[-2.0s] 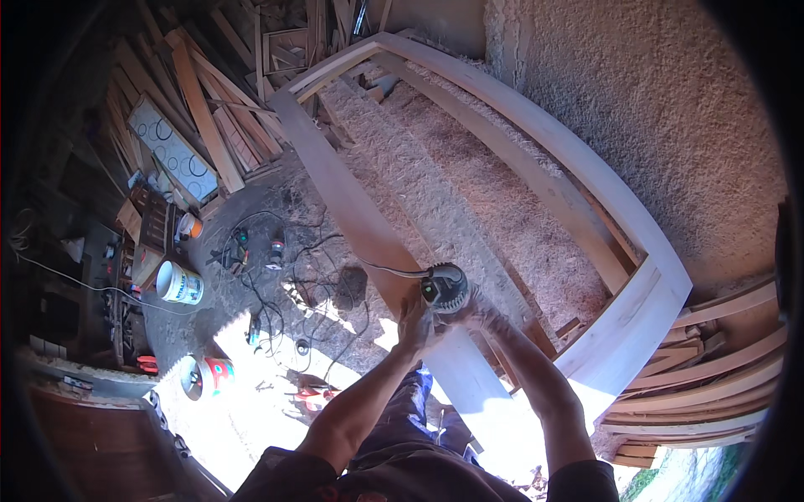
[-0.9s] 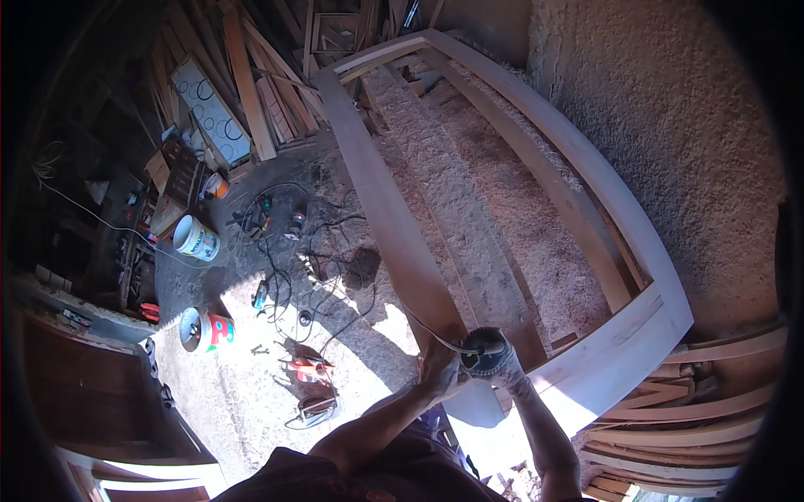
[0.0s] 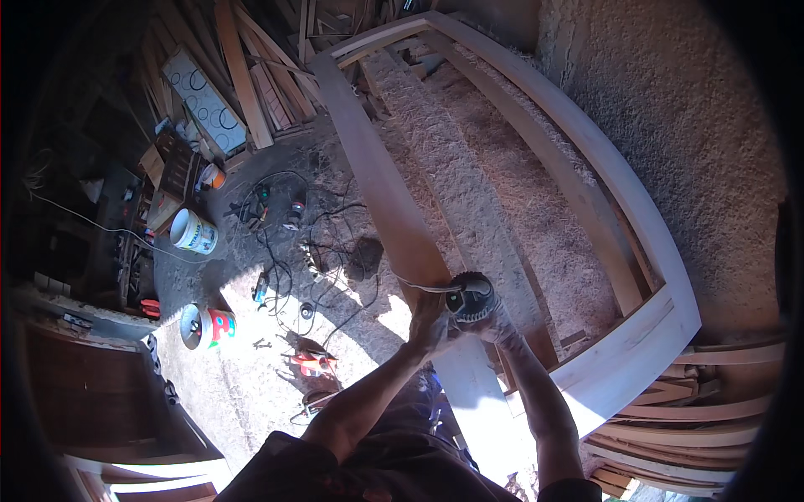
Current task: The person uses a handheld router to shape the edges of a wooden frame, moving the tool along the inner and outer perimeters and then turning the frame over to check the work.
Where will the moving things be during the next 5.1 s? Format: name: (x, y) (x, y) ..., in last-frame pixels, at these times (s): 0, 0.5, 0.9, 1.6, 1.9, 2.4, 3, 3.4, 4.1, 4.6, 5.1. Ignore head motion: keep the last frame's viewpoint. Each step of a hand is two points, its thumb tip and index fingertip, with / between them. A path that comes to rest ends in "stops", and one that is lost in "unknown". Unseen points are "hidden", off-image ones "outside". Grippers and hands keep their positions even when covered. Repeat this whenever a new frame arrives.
handheld corded router: (470, 300) (453, 265) (439, 234) (431, 221) (461, 287) (494, 347) (508, 374) (502, 365) (503, 361) (518, 381) (515, 387)
left hand: (462, 316)/(450, 288) (448, 291)/(439, 261) (439, 271)/(428, 232) (438, 259)/(426, 225) (464, 318)/(453, 283) (490, 368)/(478, 337) (503, 394)/(486, 356) (494, 390)/(477, 349) (499, 382)/(480, 348) (514, 400)/(497, 378) (500, 398)/(488, 380)
right hand: (452, 323)/(456, 285) (439, 288)/(441, 245) (423, 256)/(422, 223) (420, 254)/(423, 219) (451, 317)/(457, 278) (479, 381)/(484, 336) (489, 397)/(495, 363) (484, 388)/(488, 355) (485, 395)/(485, 350) (507, 405)/(492, 374) (494, 405)/(493, 381)

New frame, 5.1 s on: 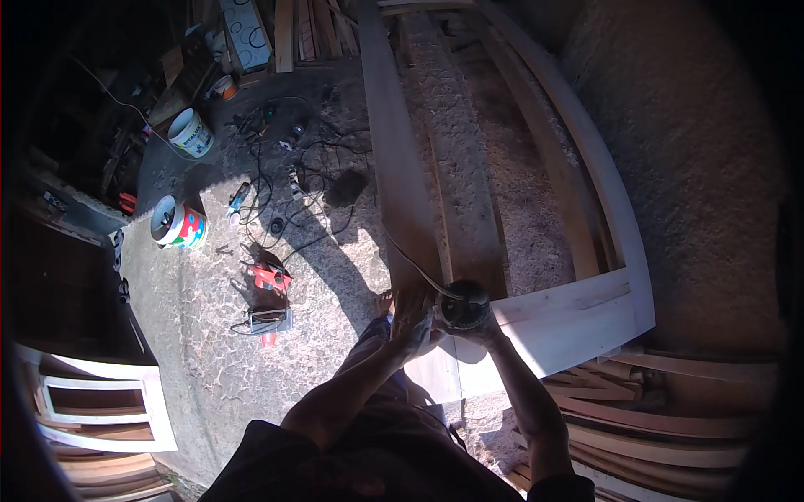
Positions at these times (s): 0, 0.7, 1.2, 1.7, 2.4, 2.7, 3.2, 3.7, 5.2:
handheld corded router: (464, 307) (450, 223) (434, 144) (426, 98) (401, 50) (397, 39) (391, 15) (408, 15) (400, 51)
left hand: (445, 324)/(437, 300) (432, 251)/(431, 211) (420, 156)/(420, 142) (410, 127)/(408, 93) (392, 71)/(394, 49) (389, 58)/(388, 41) (384, 34)/(384, 21) (388, 41)/(389, 31) (386, 71)/(388, 52)
right hand: (438, 322)/(443, 293) (424, 239)/(438, 204) (409, 163)/(423, 136) (401, 111)/(409, 96) (385, 52)/(394, 42) (381, 37)/(389, 31) (377, 19)/(386, 13) (393, 23)/(404, 16) (385, 56)/(393, 46)

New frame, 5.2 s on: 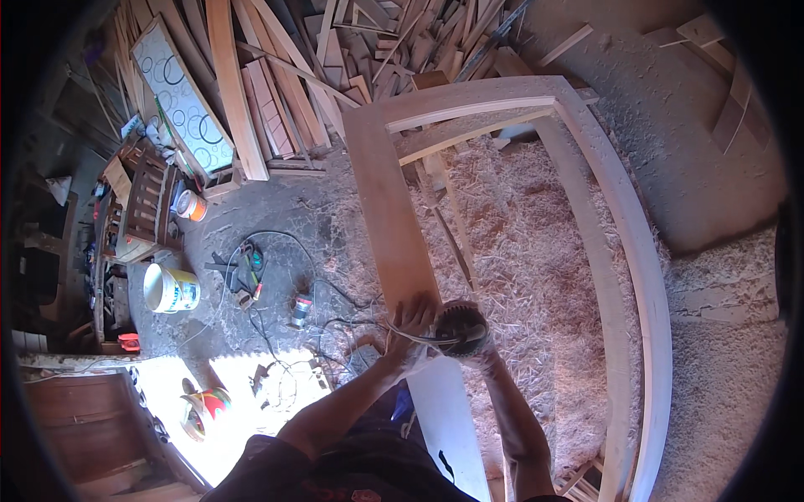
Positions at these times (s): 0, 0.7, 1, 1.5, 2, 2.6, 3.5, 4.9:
handheld corded router: (461, 330) (420, 181) (437, 262) (388, 303) (276, 247) (273, 247) (366, 252) (378, 250)
left hand: (436, 349)/(434, 305) (420, 237)/(414, 204) (420, 298)/(423, 251) (405, 298)/(371, 246) (294, 265)/(277, 245) (227, 243)/(254, 238) (355, 348)/(352, 343) (411, 349)/(416, 336)
right hand: (436, 341)/(446, 308) (398, 224)/(414, 189) (421, 288)/(430, 250) (414, 320)/(431, 284) (329, 296)/(341, 268) (316, 299)/(322, 279) (379, 261)/(380, 262) (452, 414)/(463, 401)

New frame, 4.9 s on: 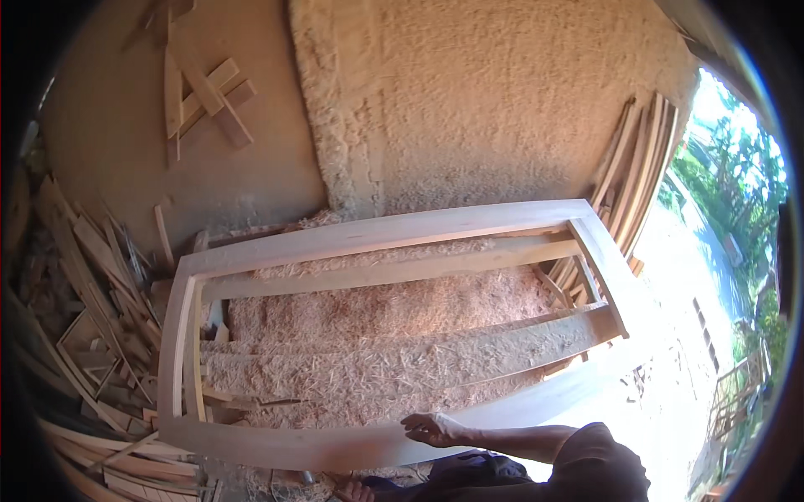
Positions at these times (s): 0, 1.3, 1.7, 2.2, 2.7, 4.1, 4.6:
large wooden door frame: (371, 447) (394, 453) (375, 457) (359, 462) (352, 457) (462, 235) (457, 232)
left hand: (367, 456)/(358, 450) (348, 466)/(350, 458) (350, 467)/(357, 459) (356, 463)/(347, 454) (335, 468)/(343, 452) (359, 185)/(352, 188) (357, 191)/(346, 194)
right hand: (407, 436)/(402, 424) (655, 388)/(627, 381) (493, 234)/(489, 246) (490, 226)/(485, 235) (506, 208)/(502, 211) (588, 29)/(558, 19) (549, 32)/(519, 28)

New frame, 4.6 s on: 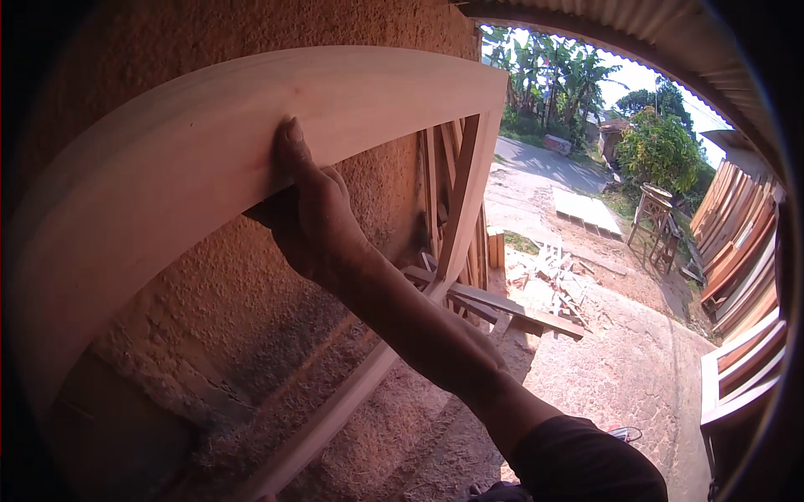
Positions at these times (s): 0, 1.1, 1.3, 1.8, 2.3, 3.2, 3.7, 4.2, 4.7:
large wooden door frame: (333, 414) (185, 404) (243, 463) outside outside outside outside outside outside
right hand: (300, 120)/(251, 132) (562, 354)/(480, 362) (583, 401)/(527, 410) (569, 466)/(545, 459) (591, 467)/(586, 464) (541, 430)/(548, 423) (518, 416)/(509, 409) (498, 443)/(488, 437) outside

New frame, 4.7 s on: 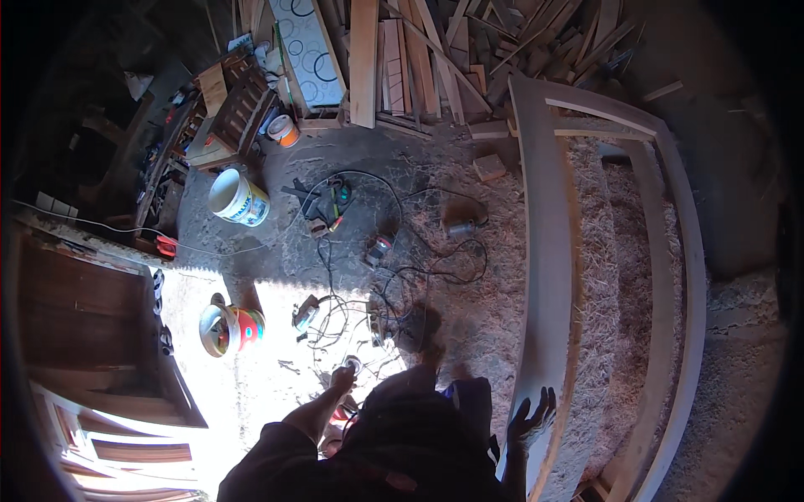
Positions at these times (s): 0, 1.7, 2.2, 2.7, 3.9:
handheld corded router: (462, 226) (462, 226) (462, 226) (462, 226) (444, 221)
left hand: (353, 363)/(354, 373) (323, 311)/(332, 314) (334, 252)/(343, 255) (346, 280)/(354, 279) (402, 257)/(403, 254)
right hand: (529, 401)/(544, 390) (484, 304)/(483, 305) (478, 307)/(480, 308) (459, 266)/(459, 268) (433, 229)/(434, 227)

